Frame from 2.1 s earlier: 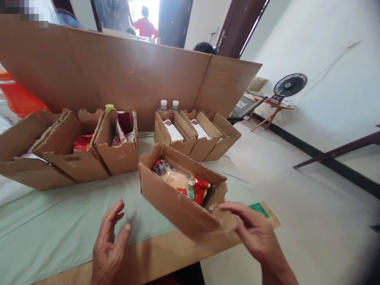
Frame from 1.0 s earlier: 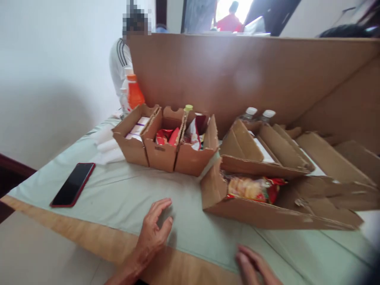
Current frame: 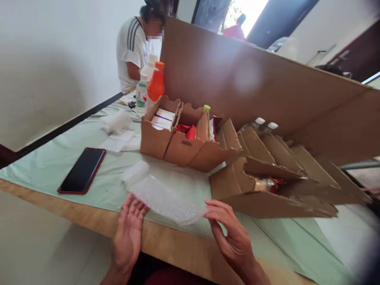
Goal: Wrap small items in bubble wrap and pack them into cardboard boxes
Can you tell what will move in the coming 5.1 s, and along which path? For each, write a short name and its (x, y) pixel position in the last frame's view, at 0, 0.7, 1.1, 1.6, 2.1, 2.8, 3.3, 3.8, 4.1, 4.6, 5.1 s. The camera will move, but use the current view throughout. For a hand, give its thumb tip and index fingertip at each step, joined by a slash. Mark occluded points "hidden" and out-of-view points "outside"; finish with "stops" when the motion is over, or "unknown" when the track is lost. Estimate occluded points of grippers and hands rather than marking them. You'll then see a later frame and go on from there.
bubble wrap strip: (163, 199) (237, 237) (247, 245) (239, 242) (254, 277) (231, 227) (225, 230) (226, 229) (225, 235) (229, 244) (248, 272)
left hand: (124, 203)/(134, 193) (183, 229)/(182, 218) (208, 241)/(214, 219) (185, 222)/(181, 205) (184, 194)/(180, 191) (189, 249)/(185, 226) (190, 255)/(194, 232) (189, 242)/(193, 230) (188, 235)/(192, 223) (198, 248)/(187, 231) (201, 252)/(191, 240)
right hand: (213, 217)/(205, 215) (282, 264)/(262, 254) (211, 240)/(205, 222) (267, 247)/(261, 234) outside/(249, 267) (229, 259)/(215, 233) (207, 257)/(199, 250) (208, 259)/(204, 249) (209, 251)/(207, 238) (204, 248)/(202, 242) (226, 251)/(216, 240)

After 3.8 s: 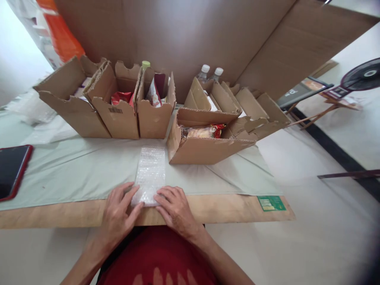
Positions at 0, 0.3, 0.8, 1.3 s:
bubble wrap strip: (151, 178) (151, 183) (150, 190) (151, 206)
left hand: (139, 200)/(140, 189) (139, 195)/(141, 184) (140, 202)/(140, 192) (140, 204)/(141, 198)
right hand: (158, 206)/(153, 200) (158, 201)/(155, 191) (153, 200)/(151, 196) (162, 195)/(162, 190)

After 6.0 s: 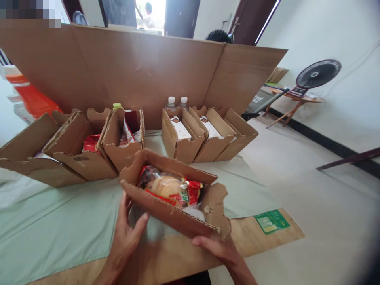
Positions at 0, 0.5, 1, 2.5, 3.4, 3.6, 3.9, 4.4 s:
cardboard box with rice cracker packet: (172, 198) (179, 184) (169, 161) (156, 135) stops
cardboard box with red-and-white pouch: (125, 139) (125, 139) (125, 139) (125, 139) (122, 172) (133, 204) (162, 201) (163, 197)
left hand: (143, 209)/(127, 190) (160, 198)/(152, 179) (153, 190)/(149, 172) (153, 182)/(152, 172) (100, 242)/(106, 229) (98, 245)/(103, 231) (114, 233)/(105, 210) (138, 223)/(129, 201)

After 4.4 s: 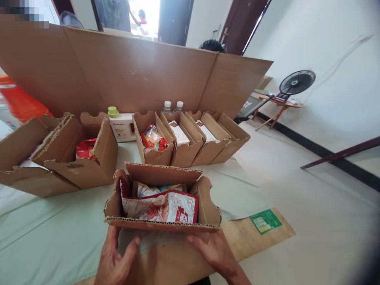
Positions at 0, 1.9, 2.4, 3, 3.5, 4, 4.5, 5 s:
cardboard box with red-and-white pouch: (161, 203) (177, 180) stops
bubble wrap strip: hidden hidden outside (131, 275) (150, 246) (148, 245) (142, 244) (142, 253)

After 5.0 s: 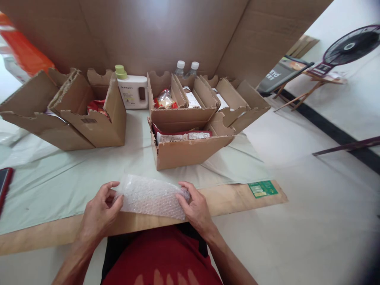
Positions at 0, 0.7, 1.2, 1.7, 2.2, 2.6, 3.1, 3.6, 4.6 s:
bubble wrap strip: (153, 197) (155, 192) (151, 192) (150, 198) (138, 197) (133, 182) (128, 182) (127, 188) (155, 207)
left hand: (122, 195)/(117, 187) (130, 193)/(133, 190) (119, 195)/(116, 190) (117, 193)/(117, 193) (125, 164)/(122, 157) (124, 207)/(128, 194) (123, 200)/(119, 184) (121, 194)/(120, 185) (144, 204)/(147, 193)
right hand: (179, 195)/(177, 185) (144, 206)/(138, 197) (180, 180)/(178, 172) (178, 203)/(175, 184) (153, 231)/(146, 210) (153, 210)/(146, 193) (143, 194)/(135, 193) (138, 200)/(130, 194) (164, 208)/(165, 208)

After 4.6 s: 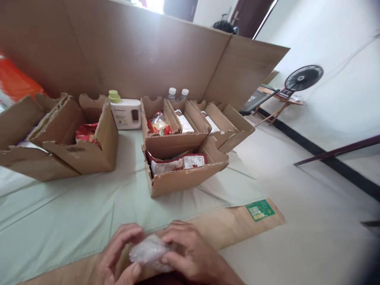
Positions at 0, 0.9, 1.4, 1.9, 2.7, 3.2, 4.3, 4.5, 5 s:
cardboard box with red-and-white pouch: (181, 169) (181, 169) (181, 169) (183, 166) (168, 185) (157, 182) (150, 175) (146, 172) (128, 137)
bubble wrap strip: (150, 253) (163, 161) (171, 159) (150, 161) stops
left hand: (135, 252)/(140, 233) (166, 173)/(174, 165) (165, 173)/(174, 160) (160, 186)/(145, 162) (131, 210)/(129, 207) (122, 194)/(120, 172) (141, 214)/(129, 190) (132, 210)/(120, 185) (123, 180)/(117, 182)
right hand: (160, 255)/(161, 253) (170, 154)/(173, 158) (180, 154)/(182, 156) (208, 174)/(208, 161) (192, 203)/(192, 189) (180, 221)/(185, 199) (169, 201)/(168, 192) (162, 199)/(163, 191) (157, 176)/(153, 177)

